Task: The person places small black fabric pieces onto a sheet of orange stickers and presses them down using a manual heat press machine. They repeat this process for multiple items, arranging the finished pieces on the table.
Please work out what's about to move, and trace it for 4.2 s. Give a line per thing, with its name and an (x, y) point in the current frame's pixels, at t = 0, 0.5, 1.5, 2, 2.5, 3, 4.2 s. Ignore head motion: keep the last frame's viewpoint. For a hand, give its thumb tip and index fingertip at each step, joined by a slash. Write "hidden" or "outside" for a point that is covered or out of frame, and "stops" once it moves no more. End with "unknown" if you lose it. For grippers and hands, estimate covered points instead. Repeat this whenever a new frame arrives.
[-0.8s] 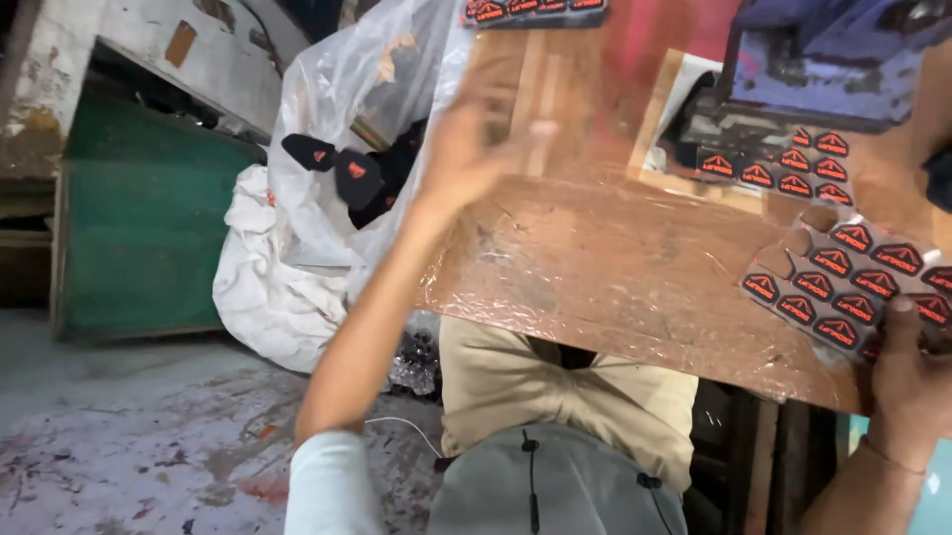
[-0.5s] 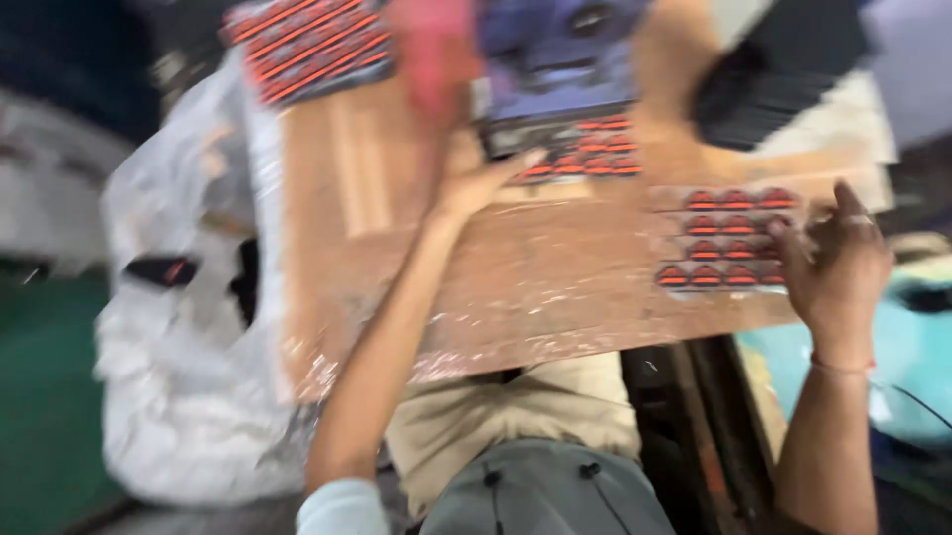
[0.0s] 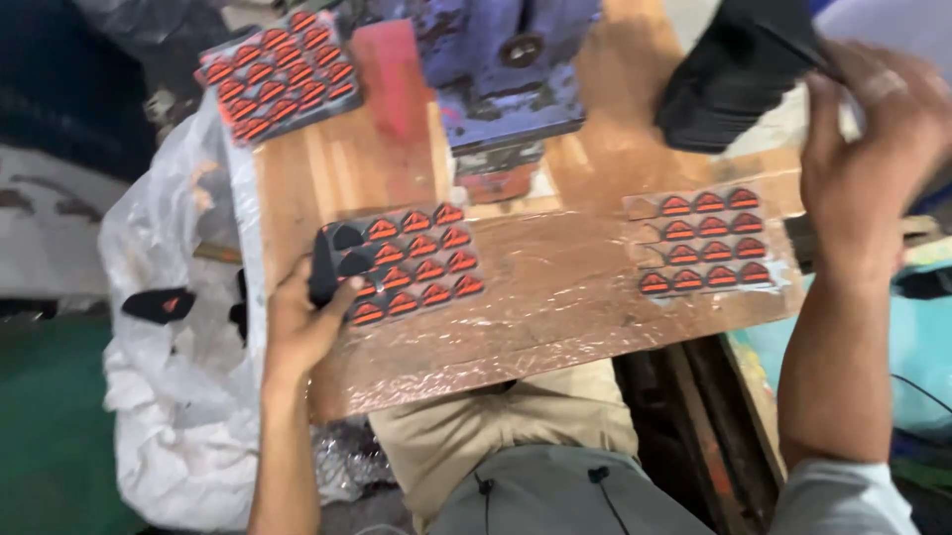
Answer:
sheet of orange stickers: (405, 265) (292, 278) (292, 278) (292, 278) (292, 278) (292, 278) (429, 457)
sheet of orange stickers: (699, 242) (699, 242) (799, 257) (544, 164) (572, 136) (577, 135) (555, 149)
small black fabric piece: (323, 267) (224, 317) (224, 317) (224, 317) (224, 317) (224, 317) (447, 251)
small black fabric piece: (771, 37) (495, 193) (502, 184) (472, 189) (500, 181) (502, 183) (488, 192)
left hand: (355, 279)/(340, 252) (463, 242)/(426, 186) (498, 240)/(487, 189) (494, 241)/(485, 190) (497, 236)/(479, 187) (497, 239)/(481, 189) (455, 270)/(420, 222)
right hand: (808, 109)/(819, 81) (517, 269)/(528, 195) (831, 280)/(847, 270) (583, 161)/(581, 142) (584, 129)/(587, 109) (583, 129)/(588, 114) (510, 413)/(504, 398)

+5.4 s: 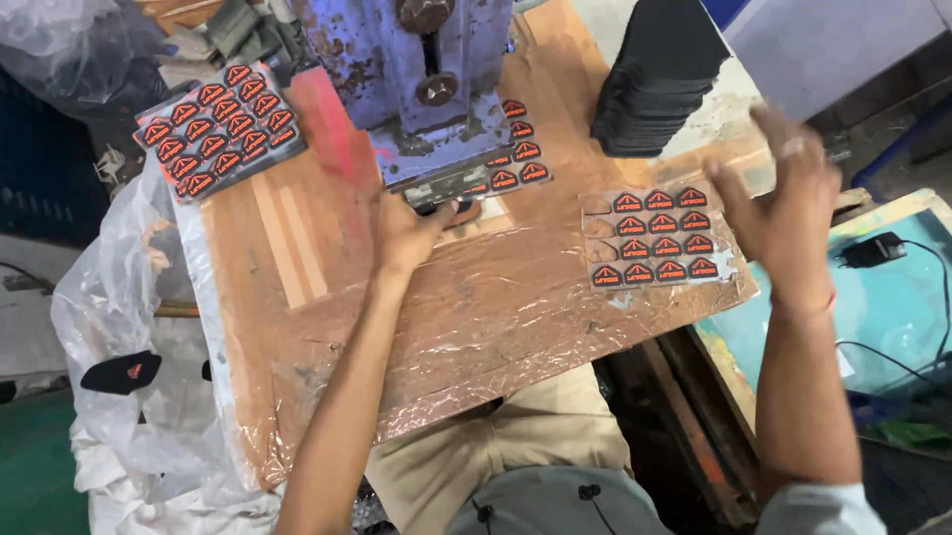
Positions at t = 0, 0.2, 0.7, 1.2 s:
sheet of orange stickers: (509, 160) (467, 200) (292, 311) (263, 313)
small black fabric piece: (443, 207) (391, 201) (213, 361) (209, 385)
small black fabric piece: (672, 39) (678, 39) (531, 241) (445, 206)
left hand: (456, 203)/(440, 174) (433, 229)/(393, 168) (266, 381)/(192, 329) (450, 259)/(420, 208)
right hand: (706, 165)/(755, 117) (692, 104)/(716, 49) (596, 305)/(576, 278) (477, 268)/(469, 207)

